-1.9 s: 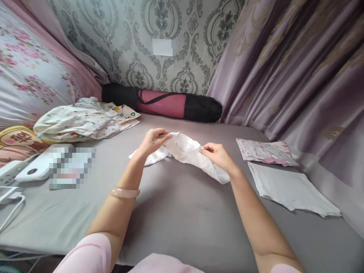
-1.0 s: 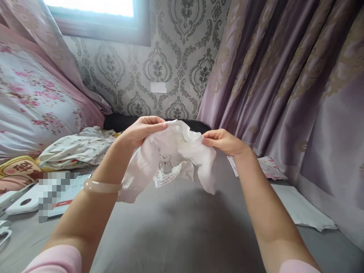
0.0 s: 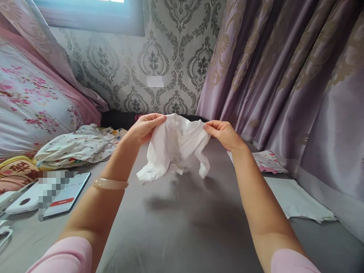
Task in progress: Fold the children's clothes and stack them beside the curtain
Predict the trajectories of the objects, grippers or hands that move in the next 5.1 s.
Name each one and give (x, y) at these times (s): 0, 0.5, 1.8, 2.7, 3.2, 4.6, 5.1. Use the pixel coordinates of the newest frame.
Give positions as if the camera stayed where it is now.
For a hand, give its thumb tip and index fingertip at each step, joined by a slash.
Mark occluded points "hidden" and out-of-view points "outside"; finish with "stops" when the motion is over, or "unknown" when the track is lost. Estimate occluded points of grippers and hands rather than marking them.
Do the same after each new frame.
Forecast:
white baby shirt with bear print: (178, 143) (183, 148) (180, 194) (178, 190) (177, 185) (175, 184) (178, 182)
left hand: (168, 117)/(166, 120) (161, 115)/(160, 116) (158, 136)/(156, 138) (164, 156)/(161, 158) (168, 152)/(166, 154) (168, 151)/(166, 153) (189, 160)/(192, 160)
right hand: (203, 125)/(201, 127) (210, 123)/(206, 125) (210, 139)/(208, 141) (191, 159)/(191, 161) (190, 155)/(189, 156) (200, 151)/(198, 151) (206, 169)/(213, 173)

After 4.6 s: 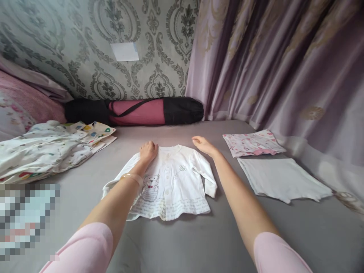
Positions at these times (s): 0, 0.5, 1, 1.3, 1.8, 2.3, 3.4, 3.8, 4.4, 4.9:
white baby shirt with bear print: (168, 180) (171, 179) (171, 179) (171, 180) (170, 180) (170, 179) (169, 178) (175, 177) (168, 180) (167, 181)
left hand: (156, 144)/(154, 147) (182, 152)/(186, 151) (190, 156)/(189, 149) (191, 156)/(189, 149) (192, 155)/(190, 149) (199, 160)/(191, 149) (201, 160)/(191, 149) (168, 155)/(166, 148) (123, 173)/(118, 175) (123, 183)/(116, 181)
right hand: (193, 140)/(190, 140) (202, 161)/(210, 164) (206, 153)/(208, 153) (213, 164)/(222, 166) (227, 157)/(229, 157) unknown

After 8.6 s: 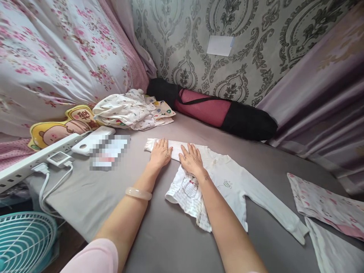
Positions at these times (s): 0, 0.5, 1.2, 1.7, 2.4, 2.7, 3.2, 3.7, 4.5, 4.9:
white baby shirt with bear print: (207, 186) (208, 187) (206, 184) (206, 183) (210, 189) (213, 191) (212, 190) (211, 190) (212, 191) (211, 187)
left hand: (171, 148)/(167, 141) (172, 147)/(163, 140) (170, 148)/(170, 148) (171, 147)/(172, 143) (200, 181)/(202, 171) (186, 196)/(189, 180) (171, 194)/(166, 195) (167, 190)/(171, 183) (189, 221)/(197, 215) (198, 209)/(189, 215)

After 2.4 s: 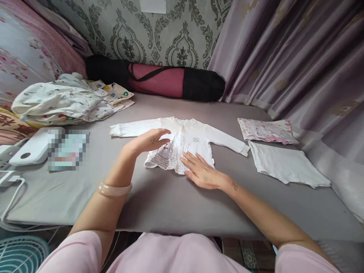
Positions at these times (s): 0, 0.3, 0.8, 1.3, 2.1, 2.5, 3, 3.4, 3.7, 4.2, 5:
left hand: (170, 141)/(171, 134) (161, 156)/(162, 145) (149, 160)/(146, 164) (145, 159)/(146, 153) (169, 172)/(174, 166) (173, 161)/(169, 169) (180, 170)/(180, 171) (163, 167)/(166, 165) (144, 166)/(148, 155) (145, 164)/(149, 162) (146, 132)/(153, 132)
right hand: (185, 174)/(180, 160) (195, 198)/(183, 187) (216, 171)/(212, 166) (219, 171)/(213, 163) (192, 176)/(184, 172) (190, 158)/(189, 163) (189, 161)/(185, 163) (185, 169)/(185, 176) (163, 141)/(160, 137) (155, 143)/(160, 132) (155, 143)/(160, 132)

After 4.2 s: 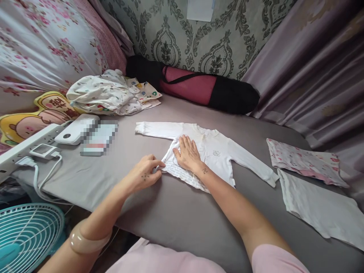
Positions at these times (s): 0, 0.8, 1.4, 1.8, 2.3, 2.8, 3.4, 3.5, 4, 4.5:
left hand: (162, 168)/(165, 167) (168, 135)/(174, 136) (169, 134)/(172, 136) (166, 134)/(172, 135) (165, 137)/(172, 134) (208, 170)/(211, 174) (234, 191)/(231, 171) (235, 193)/(233, 173) (235, 243)/(236, 203) (190, 178)/(190, 163)
right hand: (175, 148)/(181, 138) (175, 149)/(181, 138) (165, 160)/(172, 147) (149, 186)/(158, 164) (148, 213)/(147, 188) (241, 166)/(235, 161) (241, 158)/(234, 157) (240, 158)/(233, 157) (240, 158)/(233, 156) (220, 183)/(219, 167)

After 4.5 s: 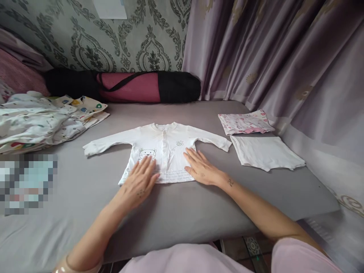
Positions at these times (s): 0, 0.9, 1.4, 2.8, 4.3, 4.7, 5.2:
left hand: (157, 176)/(156, 162) (187, 138)/(190, 139) (195, 140)/(191, 132) (151, 120)/(157, 128) (154, 135)/(158, 131) (152, 135)/(157, 130) (151, 136)/(156, 131)
right hand: (186, 168)/(183, 154) (226, 138)/(226, 137) (228, 115)/(226, 117) (165, 116)/(167, 119) (175, 130)/(184, 126) (177, 128)/(182, 121) (173, 130)/(178, 123)

